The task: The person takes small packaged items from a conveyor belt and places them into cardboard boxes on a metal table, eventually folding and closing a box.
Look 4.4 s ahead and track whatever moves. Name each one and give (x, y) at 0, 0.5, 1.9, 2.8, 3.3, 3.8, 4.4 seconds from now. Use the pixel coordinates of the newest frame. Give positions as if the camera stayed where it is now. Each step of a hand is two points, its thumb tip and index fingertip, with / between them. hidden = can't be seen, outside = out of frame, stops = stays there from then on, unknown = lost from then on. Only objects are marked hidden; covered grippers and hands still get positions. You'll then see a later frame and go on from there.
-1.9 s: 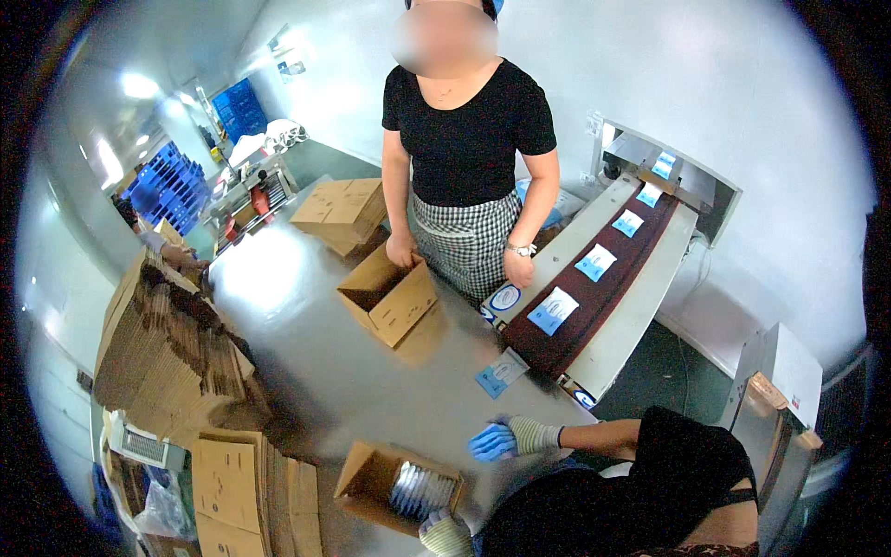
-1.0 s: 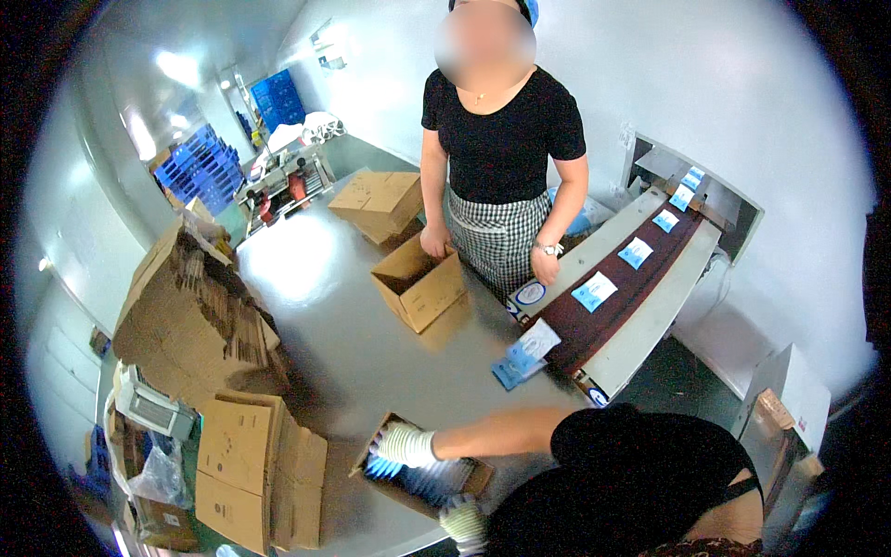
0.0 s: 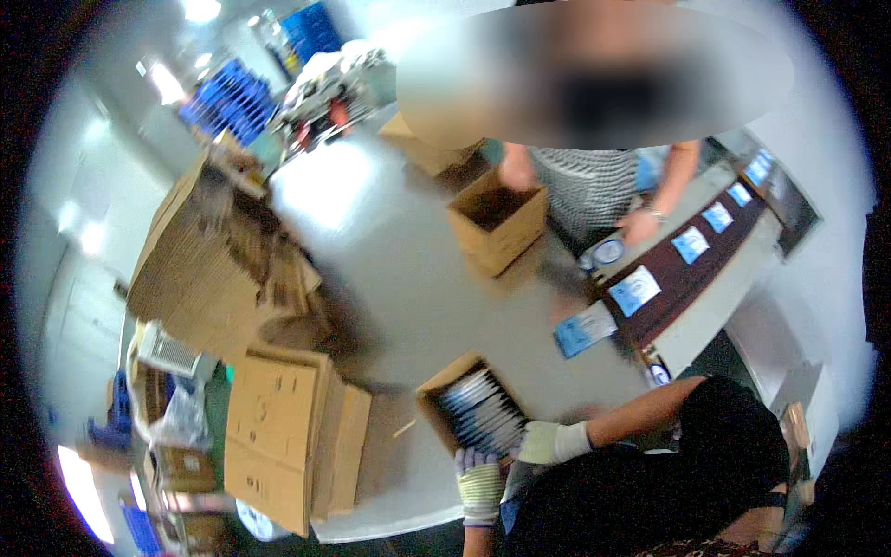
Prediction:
brown cardboard box: (473, 408) (352, 147) stops
brown cardboard box: (274, 436) (274, 436) (288, 438) (514, 422) (492, 432) (485, 434) (446, 396)
left hand: (506, 470)/(492, 461) (318, 533)/(288, 530) outside (426, 497)/(424, 488) (458, 476)/(437, 463) (478, 450)/(466, 443) (422, 449)/(432, 433)
right hand: (523, 465)/(518, 454) (354, 342)/(344, 319) (531, 398)/(519, 375) (529, 365)/(539, 322) (518, 422)/(501, 374) (501, 408)/(497, 385) (524, 389)/(527, 350)

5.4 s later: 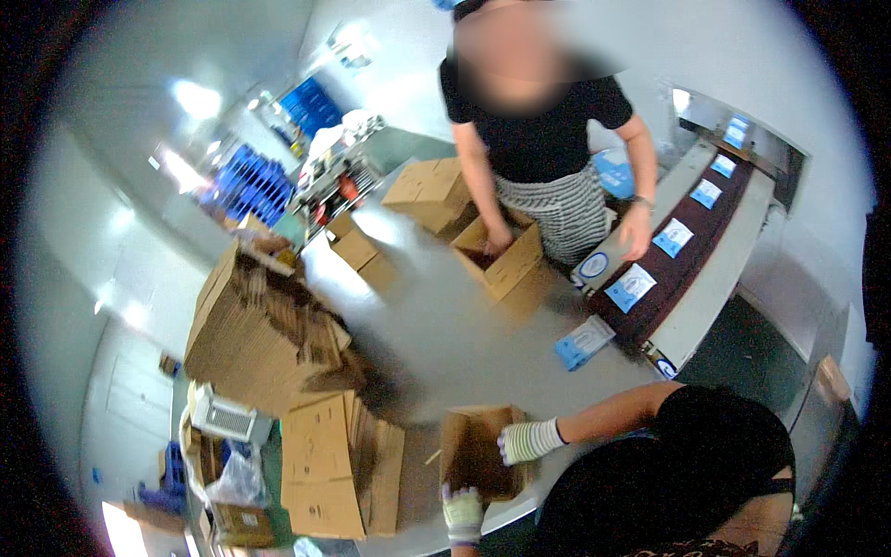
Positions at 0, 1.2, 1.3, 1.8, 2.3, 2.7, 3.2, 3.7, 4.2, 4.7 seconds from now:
brown cardboard box: (482, 453) (461, 449) (459, 451) (460, 452) (490, 439) (499, 437) (502, 435) (496, 433) stops
bunch of blue and white packets: hidden hidden hidden (598, 336) (598, 336) (598, 336) (598, 336) (591, 344) (598, 346) (590, 394)
left hand: (485, 502)/(473, 496) (500, 488)/(488, 492) (501, 488)/(488, 494) (507, 490)/(495, 496) (541, 474)/(529, 480) (547, 472)/(535, 477) (541, 479)/(533, 477) (532, 473)/(525, 474) stops
right hand: (513, 458)/(510, 457) (505, 477)/(507, 473) (504, 478)/(507, 474) (512, 478)/(513, 474) (542, 463)/(545, 459) (547, 462)/(548, 458) (548, 468)/(538, 463) (574, 335)/(573, 326) (597, 335)/(597, 329) (592, 397)/(589, 386)

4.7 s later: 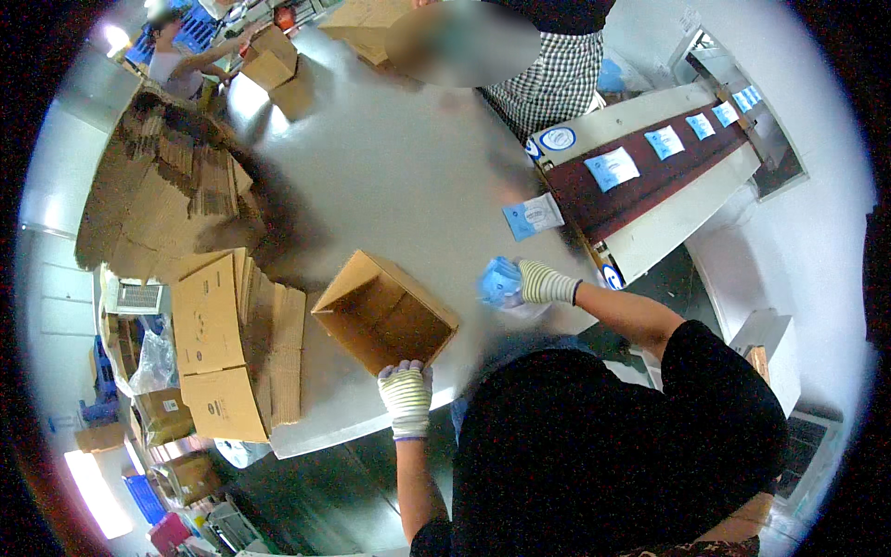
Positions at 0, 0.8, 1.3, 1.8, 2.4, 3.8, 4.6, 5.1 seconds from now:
brown cardboard box: (386, 313) (388, 347) (378, 348) (385, 325) (380, 299) (369, 351) (386, 328) (383, 299)
bunch of blue and white packets: (507, 285) (421, 354) (407, 353) stops
bunch of blue and white packets: (532, 216) (532, 216) (532, 216) (532, 216) (517, 225) (395, 330) (407, 328) (407, 328)
left hand: (430, 369)/(419, 369) (438, 381)/(435, 381) (440, 377)/(431, 373) (435, 384)/(423, 380) (435, 382)/(426, 377) (447, 386)/(440, 381) stops
right hand: (510, 294)/(509, 280) (421, 357)/(414, 348) (430, 370)/(413, 352) (471, 316)/(467, 301) (528, 217)/(522, 202) (418, 375)/(396, 359) (516, 260)/(517, 241) (542, 199)/(531, 188)

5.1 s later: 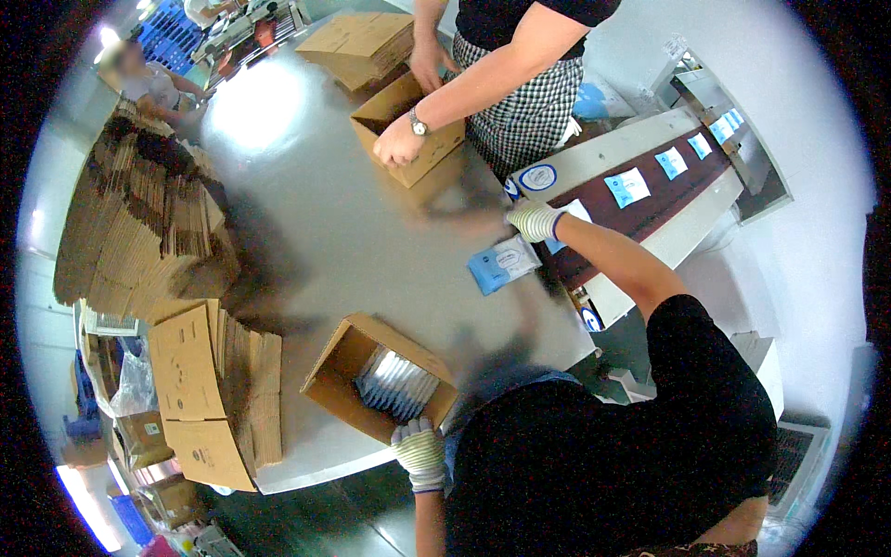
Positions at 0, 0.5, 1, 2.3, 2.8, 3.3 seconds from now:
brown cardboard box: (377, 379) (370, 394) (366, 415) (313, 369) outside outside
bunch of blue and white packets: (503, 263) (491, 296) (464, 385) (338, 328) hidden hidden
brown cardboard box: (199, 400) (199, 400) (199, 400) (199, 400) (199, 400) (183, 419)
left hand: (433, 428)/(426, 428) (430, 434)/(421, 431) (435, 425)/(429, 424) (326, 457)/(306, 449) (248, 489)/(228, 487) outside
right hand: (517, 236)/(504, 225) (495, 295)/(491, 280) (481, 387)/(463, 385) (371, 380)/(364, 371) (364, 361)/(348, 344) (419, 358)/(407, 334)

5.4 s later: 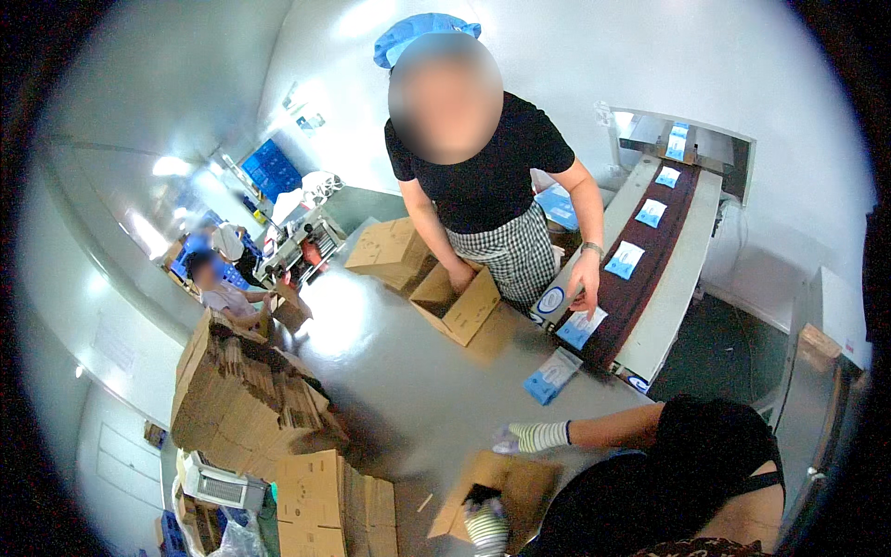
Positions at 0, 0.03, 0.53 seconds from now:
brown cardboard box: (494, 499) (491, 499) (484, 474)
right hand: (499, 456)/(496, 441) (501, 448)/(499, 435) (483, 487)/(468, 456)

